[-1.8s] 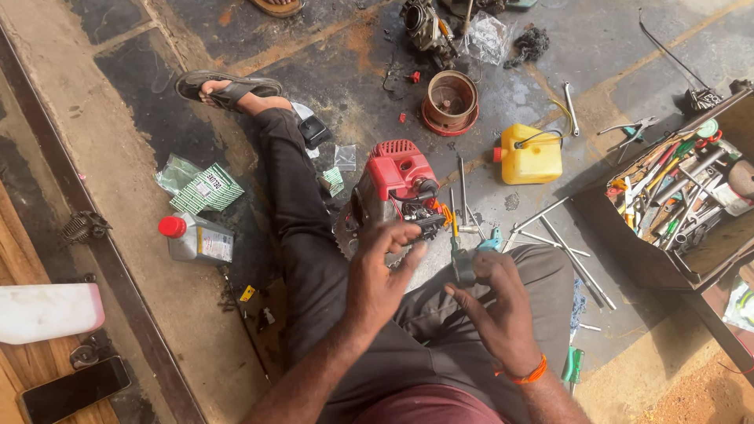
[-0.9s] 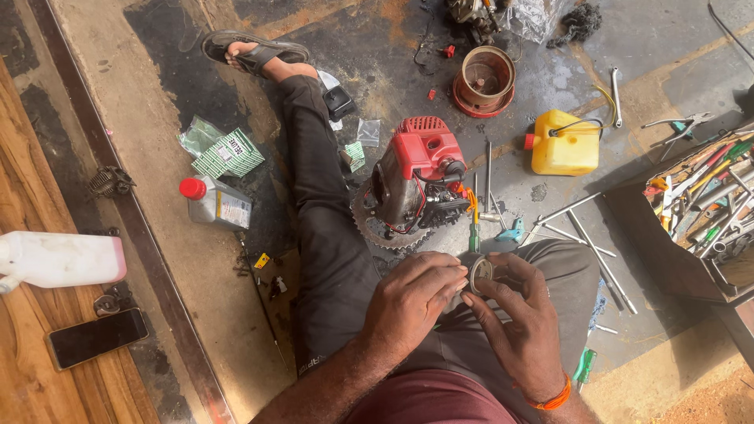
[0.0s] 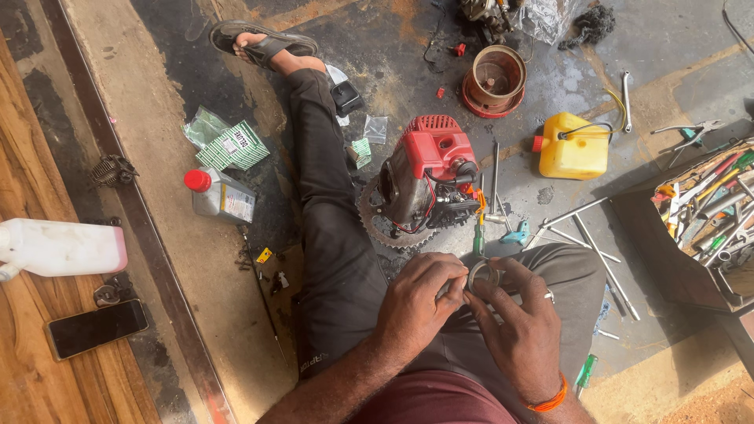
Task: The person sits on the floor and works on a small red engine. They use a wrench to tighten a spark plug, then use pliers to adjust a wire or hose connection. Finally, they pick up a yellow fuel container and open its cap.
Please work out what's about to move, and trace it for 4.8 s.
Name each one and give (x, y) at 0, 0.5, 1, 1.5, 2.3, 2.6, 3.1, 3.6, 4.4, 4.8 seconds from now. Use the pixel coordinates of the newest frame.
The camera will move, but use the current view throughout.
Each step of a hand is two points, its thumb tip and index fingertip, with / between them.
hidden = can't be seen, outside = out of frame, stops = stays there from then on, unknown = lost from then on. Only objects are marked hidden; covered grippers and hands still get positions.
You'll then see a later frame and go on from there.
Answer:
black electrical tape roll: (481, 279) (481, 276) (478, 278) (480, 273) (479, 276) (473, 279) (477, 279) (477, 282) (483, 283) (478, 220)
left hand: (464, 279)/(462, 268) (464, 284)/(460, 271) (465, 293)/(458, 281) (465, 287)/(456, 268) (466, 288)/(459, 279) (457, 289)/(446, 276) (462, 286)/(457, 274) (431, 277)/(424, 262) (450, 201)/(442, 194) (444, 180)/(438, 169)
right hand: (467, 301)/(475, 280) (467, 300)/(476, 276) (467, 305)/(474, 281) (472, 302)/(482, 281) (467, 301)/(476, 281) (465, 311)/(473, 288) (466, 306)/(477, 285) (475, 313)/(478, 293) (493, 296)/(488, 296) (489, 225)/(478, 231)

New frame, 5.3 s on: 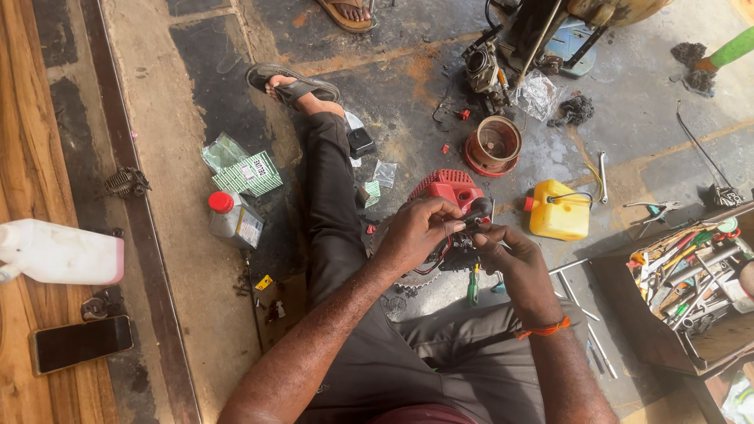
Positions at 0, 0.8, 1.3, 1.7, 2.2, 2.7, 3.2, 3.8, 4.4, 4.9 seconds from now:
black electrical tape roll: (478, 233) (476, 239) (476, 243) (477, 241) (480, 235) (478, 198) (480, 200) (475, 206) (477, 217) (475, 245)
left hand: (462, 226)/(456, 218) (463, 212)/(454, 230) (465, 215)/(461, 219) (465, 225)/(460, 221) (462, 221)/(461, 218) (470, 221)/(466, 217) (469, 207)/(453, 220) (474, 208)/(462, 208) (469, 201)/(457, 211) (477, 239)/(477, 249)
right hand: (479, 243)/(480, 250) (480, 246)/(474, 252) (480, 251)/(473, 255) (480, 251)/(473, 255) (479, 253)/(476, 240) (495, 209)/(495, 200) (485, 223)/(479, 224) (482, 232)/(481, 217) (477, 229)/(486, 212) (494, 231)/(493, 220)

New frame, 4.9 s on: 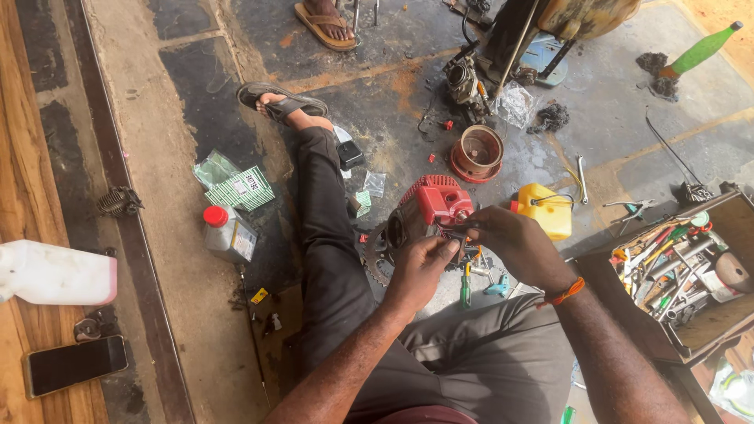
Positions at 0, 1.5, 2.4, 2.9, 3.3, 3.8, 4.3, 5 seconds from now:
black electrical tape roll: (455, 250) (453, 249) (451, 252) (458, 226) (466, 234) (457, 261) (463, 224) (452, 261)
left hand: (457, 244)/(457, 254) (451, 237)/(455, 251) (453, 243)/(452, 239) (453, 229)/(460, 229) (445, 224)/(437, 234) (455, 246)/(460, 262) (458, 212)/(442, 227) (454, 251)/(458, 259)
right hand: (472, 235)/(471, 225) (475, 241)/(476, 228) (485, 234)/(470, 225) (469, 259)/(473, 240) (470, 255)/(468, 229) (484, 249)/(476, 242) (464, 260)/(462, 234) (471, 245)/(464, 237)

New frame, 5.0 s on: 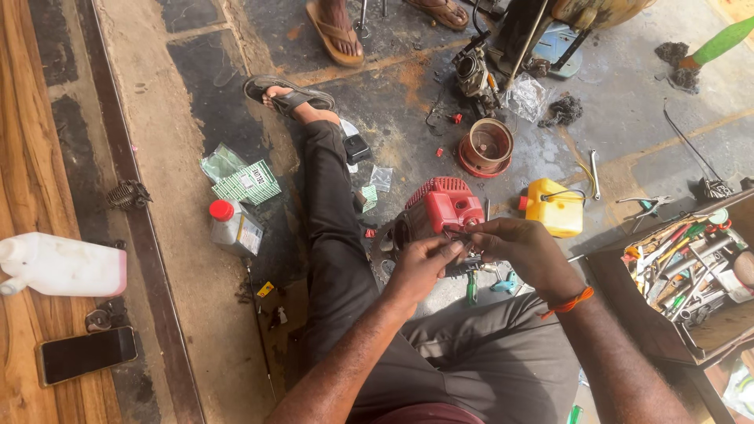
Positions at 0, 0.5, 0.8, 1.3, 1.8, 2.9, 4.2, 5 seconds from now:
black electrical tape roll: (457, 256) (467, 227) (470, 231) (458, 257) (469, 232) (466, 236) (467, 233) (465, 258)
left hand: (459, 246)/(464, 254) (456, 209)/(447, 218) (449, 228)/(443, 235) (452, 243)/(458, 254) (466, 223)/(447, 225) (465, 226)/(447, 231) (467, 223)/(461, 230) (452, 253)/(452, 254)
right hand: (477, 239)/(470, 232) (465, 256)/(469, 227) (472, 252)/(473, 225) (483, 252)/(484, 242) (467, 265)/(467, 236) (468, 267)/(466, 235) (468, 260)/(474, 243) (480, 241)/(474, 240)

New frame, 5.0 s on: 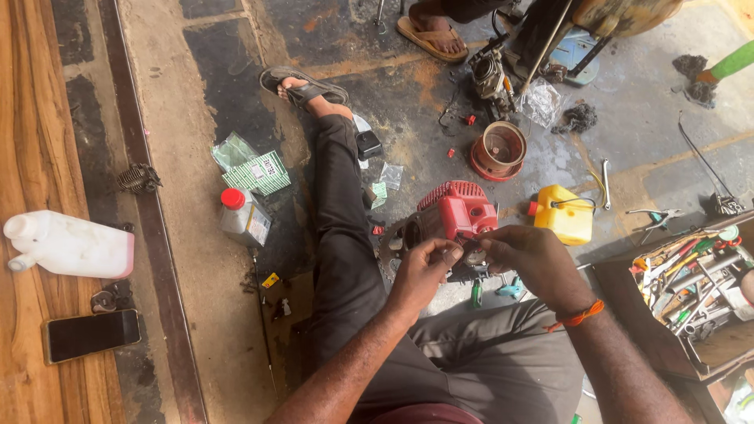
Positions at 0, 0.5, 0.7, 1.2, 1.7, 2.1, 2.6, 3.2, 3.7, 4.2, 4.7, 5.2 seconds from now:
black electrical tape roll: (472, 258) (454, 248) (468, 225) (482, 235) (501, 242) (504, 244) (492, 237) (489, 237) (489, 246) (471, 270) (482, 230) (487, 246)
left hand: (460, 253)/(460, 254) (445, 231)/(445, 246) (465, 230)/(469, 223) (467, 235)/(462, 225) (464, 244)/(472, 229) (469, 243)/(475, 233) (464, 253)/(473, 240) (466, 256)/(464, 240) (466, 248)/(470, 234) (465, 253)/(475, 240) (466, 259)/(469, 243) (470, 253)/(468, 241)
right hand: (489, 242)/(483, 240) (484, 255)/(483, 245) (476, 265)/(480, 250) (478, 260)/(478, 236) (532, 238)/(514, 240) (467, 265)/(474, 261) (524, 252)/(510, 252) (506, 260)/(496, 239) (496, 273)/(498, 249) (470, 286)/(475, 282) (511, 258)/(489, 229) (488, 271)/(496, 253)

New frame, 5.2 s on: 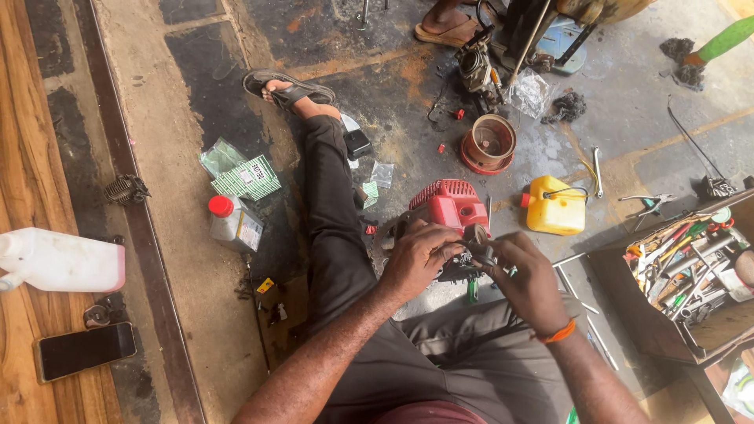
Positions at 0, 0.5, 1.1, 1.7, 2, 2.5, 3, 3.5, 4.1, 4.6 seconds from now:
black electrical tape roll: (478, 241) (484, 257) (475, 233) (482, 266) (472, 261) (484, 241) (463, 261) (497, 248) (494, 238) (470, 247)
left hand: (461, 250)/(459, 238) (464, 246)/(468, 232) (454, 255)/(462, 242) (460, 255)/(461, 238) (455, 256)/(468, 232) (459, 257)/(462, 240) (454, 253)/(461, 236) (470, 268)/(467, 230) (480, 262)/(470, 237) (486, 248)/(464, 236)
right hand: (480, 267)/(487, 248) (469, 278)/(478, 276) (507, 248)/(482, 235) (468, 280)/(479, 270) (466, 283)/(470, 282) (495, 264)/(490, 248) (456, 281)/(459, 263) (501, 272)/(503, 242) (491, 264)/(500, 243) (451, 276)/(464, 256)

